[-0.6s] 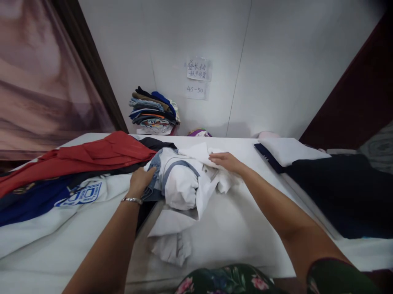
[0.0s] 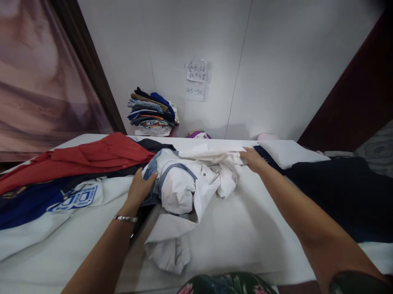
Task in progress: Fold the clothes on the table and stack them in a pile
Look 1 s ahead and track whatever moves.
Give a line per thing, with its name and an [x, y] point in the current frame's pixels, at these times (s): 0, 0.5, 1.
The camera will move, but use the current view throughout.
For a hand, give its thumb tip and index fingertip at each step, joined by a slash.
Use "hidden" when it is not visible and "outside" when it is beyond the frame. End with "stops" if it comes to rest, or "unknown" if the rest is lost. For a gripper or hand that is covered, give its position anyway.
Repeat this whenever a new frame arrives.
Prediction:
left hand: [157, 172]/[144, 168] [185, 194]/[175, 175] [180, 180]/[183, 178]
right hand: [232, 151]/[231, 152] [222, 165]/[230, 154] unknown

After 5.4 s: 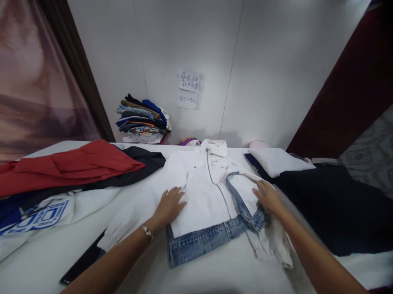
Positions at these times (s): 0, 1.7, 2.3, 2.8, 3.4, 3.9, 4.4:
white jacket with blue denim trim: [206, 200] [202, 200] [203, 204] [202, 208] [217, 211] [215, 216] [213, 213]
left hand: [184, 203]/[185, 195] [147, 265]/[172, 244] [150, 266]/[175, 243] [154, 265]/[176, 244] [163, 287]/[190, 258] [141, 222]/[139, 210] [125, 197]/[129, 196]
right hand: [255, 190]/[253, 183] [329, 157]/[328, 148] [227, 213]/[230, 198] [238, 228]/[235, 207] [295, 231]/[293, 218] [249, 215]/[244, 201] [222, 223]/[219, 210]

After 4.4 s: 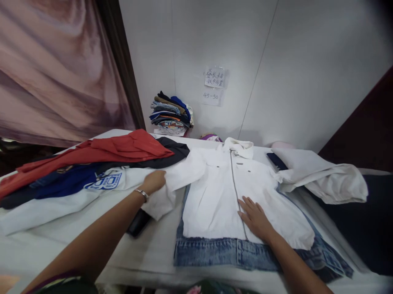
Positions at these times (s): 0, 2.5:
left hand: [160, 176]/[162, 176] [192, 208]/[193, 199]
right hand: [240, 213]/[237, 202] [301, 162]/[301, 162]

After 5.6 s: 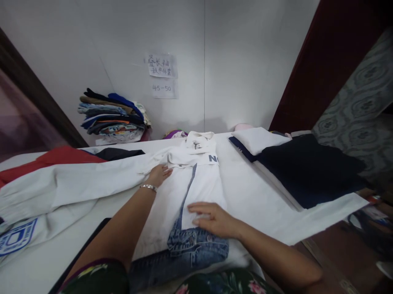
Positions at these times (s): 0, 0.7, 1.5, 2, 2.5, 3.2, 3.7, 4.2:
left hand: [167, 161]/[168, 162] [196, 205]/[189, 195] [200, 214]/[194, 202] [198, 215]/[193, 205] [197, 217]/[194, 207] [198, 219]/[196, 209] [198, 221]/[196, 209] [200, 221]/[198, 211]
right hand: [193, 223]/[186, 211] [211, 227]/[205, 212] [209, 207]/[205, 191] [200, 202]/[199, 190] [213, 155]/[213, 151] [212, 148]/[214, 147] [208, 146]/[210, 145] [209, 149]/[211, 147]

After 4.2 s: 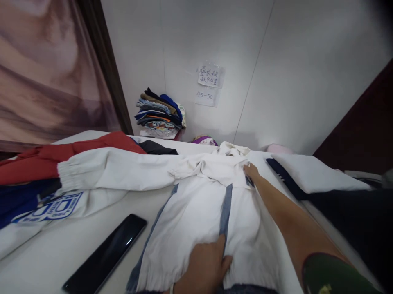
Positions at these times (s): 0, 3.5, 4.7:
white jacket with blue denim trim: [216, 214] [211, 222] [213, 219]
left hand: [228, 260]/[224, 242] outside/[262, 280] outside/[253, 249]
right hand: [242, 165]/[245, 163] [248, 198]/[251, 185] [232, 178]/[235, 173]

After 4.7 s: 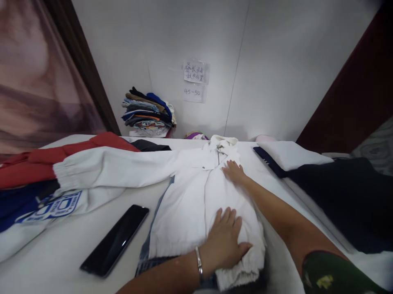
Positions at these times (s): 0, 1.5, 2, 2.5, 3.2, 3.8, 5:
white jacket with blue denim trim: [208, 204] [207, 210] [208, 210] [207, 210] [206, 210] [206, 209] [222, 201]
left hand: [252, 248]/[242, 220] [153, 182]/[148, 180] [102, 179]/[100, 180] unknown
right hand: [222, 167]/[225, 162] [230, 226]/[226, 212] [231, 226]/[226, 212] [231, 224]/[227, 209] [227, 160]/[223, 157] [242, 104]/[237, 108] [221, 232]/[205, 220]

